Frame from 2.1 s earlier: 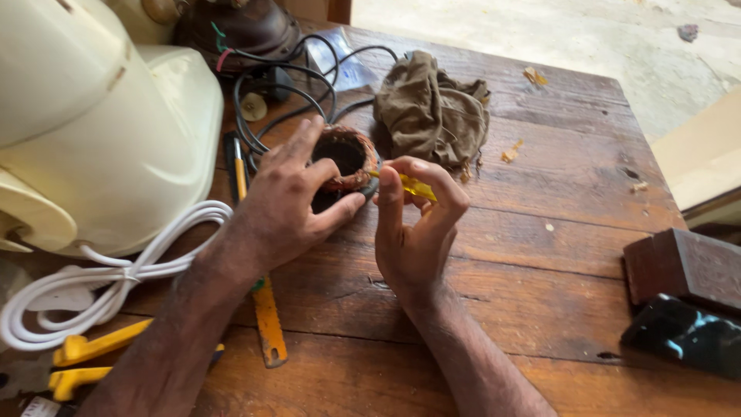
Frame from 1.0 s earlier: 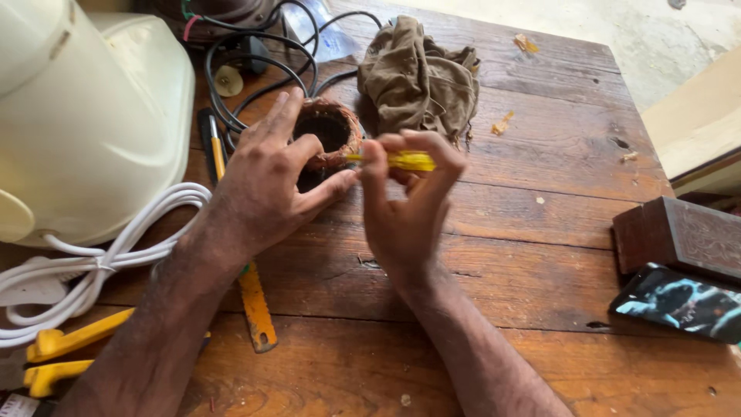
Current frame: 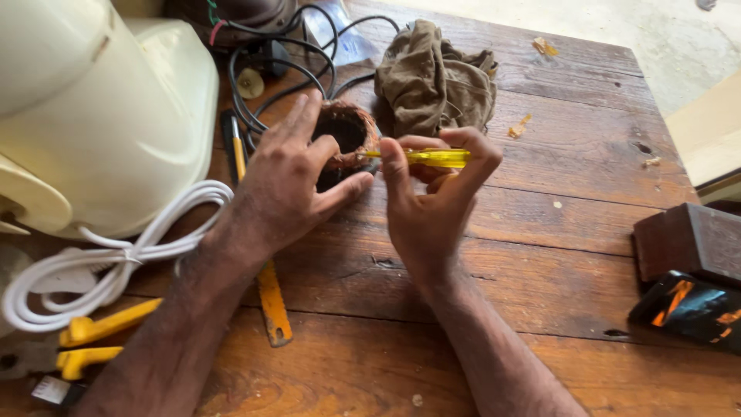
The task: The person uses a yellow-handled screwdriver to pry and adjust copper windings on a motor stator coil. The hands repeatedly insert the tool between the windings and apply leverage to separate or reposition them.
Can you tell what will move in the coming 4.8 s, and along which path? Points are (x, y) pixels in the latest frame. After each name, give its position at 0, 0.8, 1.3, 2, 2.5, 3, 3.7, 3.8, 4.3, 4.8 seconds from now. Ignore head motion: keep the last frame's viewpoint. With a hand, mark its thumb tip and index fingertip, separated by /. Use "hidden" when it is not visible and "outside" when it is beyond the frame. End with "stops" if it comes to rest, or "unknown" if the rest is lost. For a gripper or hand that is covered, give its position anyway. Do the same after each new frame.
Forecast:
right hand: (391, 144)/(447, 133) (383, 152)/(435, 138) (397, 147)/(445, 135) (387, 160)/(420, 147) (389, 154)/(435, 140) (389, 149)/(442, 130) (386, 151)/(440, 129) (388, 150)/(440, 130) (374, 163)/(387, 149) (367, 155)/(374, 152)

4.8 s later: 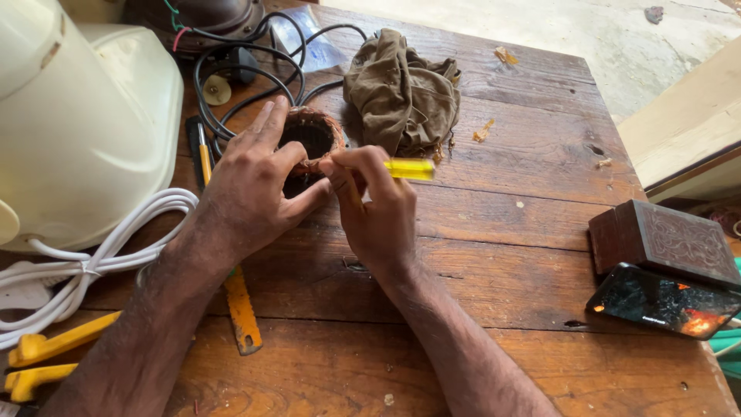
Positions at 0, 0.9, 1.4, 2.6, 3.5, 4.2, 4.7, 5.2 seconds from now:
yellow-handled screwdriver: (391, 168) (400, 170) (399, 167) (395, 175) (404, 171) (406, 172) (416, 170) (437, 165)
right hand: (330, 157)/(338, 154) (330, 159)/(342, 162) (339, 154)/(350, 160) (329, 164)/(341, 167) (335, 159)/(348, 161) (338, 157)/(351, 160) (343, 152)/(355, 155) (357, 139)/(367, 144)

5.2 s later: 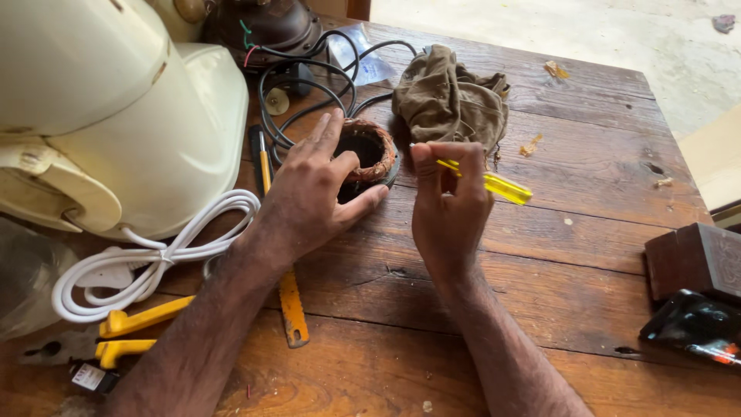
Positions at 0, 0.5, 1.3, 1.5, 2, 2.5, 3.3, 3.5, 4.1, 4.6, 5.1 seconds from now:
yellow-handled screwdriver: (489, 181) (470, 177) (469, 183) (470, 182) (471, 183) (471, 183) (474, 183) (473, 183) (473, 184) (477, 184) (471, 184)
motor stator with copper windings: (364, 156) (363, 155) (363, 157) (362, 160) (360, 176) stops
left hand: (383, 194)/(351, 174) (386, 193)/(359, 169) (384, 163)/(371, 161) (384, 169)/(369, 177) (378, 190)/(362, 194) (382, 202)/(354, 195) (377, 201)/(356, 193) (380, 199)/(355, 196) (378, 190)/(354, 196) (373, 211)/(356, 192) (387, 227)/(366, 136)
right hand: (411, 153)/(419, 157) (400, 155)/(410, 159) (406, 160)/(414, 161) (408, 158)/(416, 159) (410, 158)/(417, 159) (411, 159)/(419, 159) (411, 158)/(419, 159) (411, 158)/(419, 160) (411, 160)/(419, 160) (423, 164)/(423, 156) (406, 168)/(412, 182)

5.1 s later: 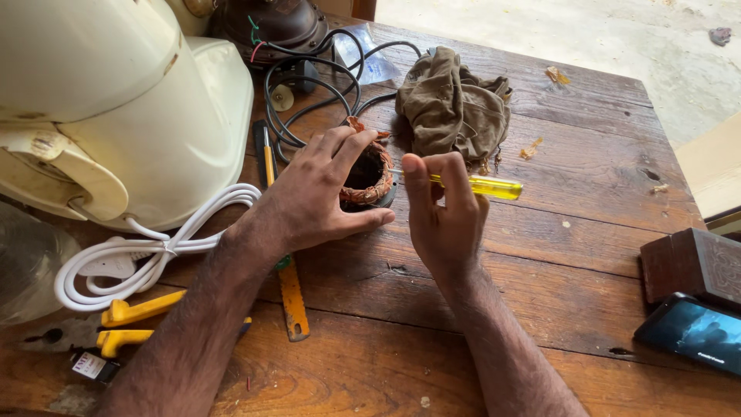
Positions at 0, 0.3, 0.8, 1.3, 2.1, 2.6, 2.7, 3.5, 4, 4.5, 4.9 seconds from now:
yellow-handled screwdriver: (472, 183) (461, 178) (454, 177) (452, 172) (448, 164) (480, 177) (477, 177) stops
left hand: (389, 223)/(371, 134) (390, 220)/(373, 132) (389, 220)/(372, 132) (387, 221)/(370, 131) (388, 222)/(370, 129) (395, 207)/(377, 185) (397, 206)/(378, 183) (393, 200)/(362, 187) (393, 201)/(361, 200) (387, 205)/(361, 207) (390, 204)/(359, 207)
right hand: (410, 165)/(415, 179) (397, 164)/(407, 186) (393, 164)/(406, 186) (383, 167)/(401, 184) (381, 170)/(398, 183) (420, 156)/(422, 177) stops

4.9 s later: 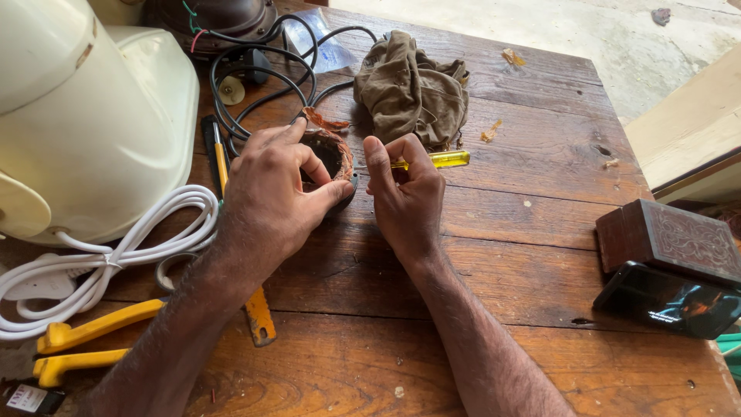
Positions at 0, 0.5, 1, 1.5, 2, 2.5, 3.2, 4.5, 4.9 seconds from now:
left hand: (350, 193)/(318, 200) (348, 193)/(323, 198) (354, 190)/(315, 189) (349, 189)/(317, 191) (346, 201)/(317, 195) (349, 174)/(309, 185) (348, 173)/(309, 186) (357, 184)/(314, 188) (348, 199)/(313, 188)

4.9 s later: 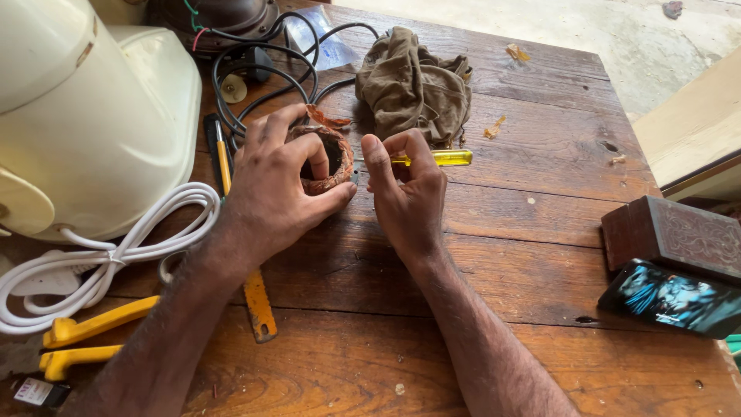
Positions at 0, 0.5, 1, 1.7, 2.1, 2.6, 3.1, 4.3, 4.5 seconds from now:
yellow-handled screwdriver: (433, 158) (425, 160) (410, 163) (410, 160) (428, 161) (429, 159) (418, 168) (427, 168) (427, 168)
left hand: (349, 194)/(314, 184) (344, 196)/(318, 186) (353, 194)/(317, 181) (350, 197)/(315, 181) (354, 202)/(315, 180) (354, 200)/(315, 180) (350, 200)/(317, 178) (337, 177)/(321, 183) (339, 176)/(321, 181)
right hand: (371, 142)/(379, 160) (355, 154)/(368, 158) (342, 165)/(358, 168) (343, 160)/(357, 167) (362, 143)/(375, 165) (355, 145)/(371, 167) (340, 162)/(352, 167) (360, 152)/(371, 148) (360, 152)/(370, 148)

